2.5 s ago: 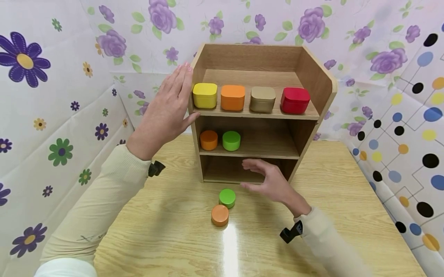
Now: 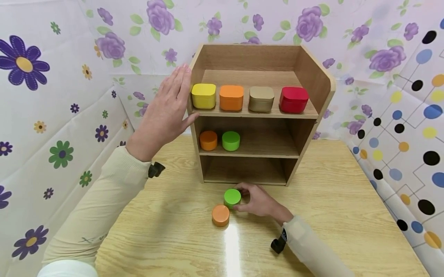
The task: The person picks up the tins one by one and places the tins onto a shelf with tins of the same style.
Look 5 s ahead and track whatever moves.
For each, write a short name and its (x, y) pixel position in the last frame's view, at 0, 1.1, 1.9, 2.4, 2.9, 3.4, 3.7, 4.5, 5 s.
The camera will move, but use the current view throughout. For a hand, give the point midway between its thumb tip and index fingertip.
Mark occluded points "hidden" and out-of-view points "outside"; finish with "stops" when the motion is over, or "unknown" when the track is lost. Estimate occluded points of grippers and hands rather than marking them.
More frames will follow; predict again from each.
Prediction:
round green tin: (232, 199) (251, 185) (257, 150) (255, 142) stops
right hand: (230, 197) (250, 185) (255, 152) (254, 144) (254, 141) (253, 143) (253, 143) (261, 149) (248, 169)

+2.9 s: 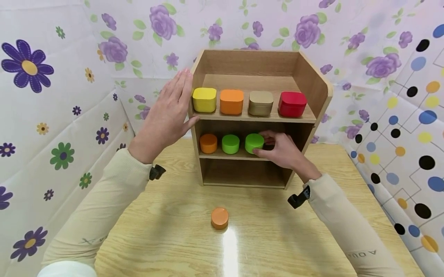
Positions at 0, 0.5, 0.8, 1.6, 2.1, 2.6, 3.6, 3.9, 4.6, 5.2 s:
round orange tin: (219, 219) (219, 219) (219, 219) (219, 219) (219, 219) (219, 219) (219, 219) (220, 218) (223, 219) (237, 212)
right hand: (253, 144) (252, 146) (252, 146) (260, 152) (247, 171) (234, 189) (218, 213) (216, 216) (218, 217) (233, 209)

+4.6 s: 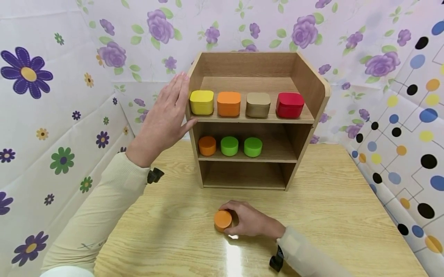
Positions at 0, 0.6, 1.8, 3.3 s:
round orange tin: (223, 221) (237, 214) (271, 181) (279, 150)
right hand: (218, 219) (233, 211) (266, 180) (274, 149)

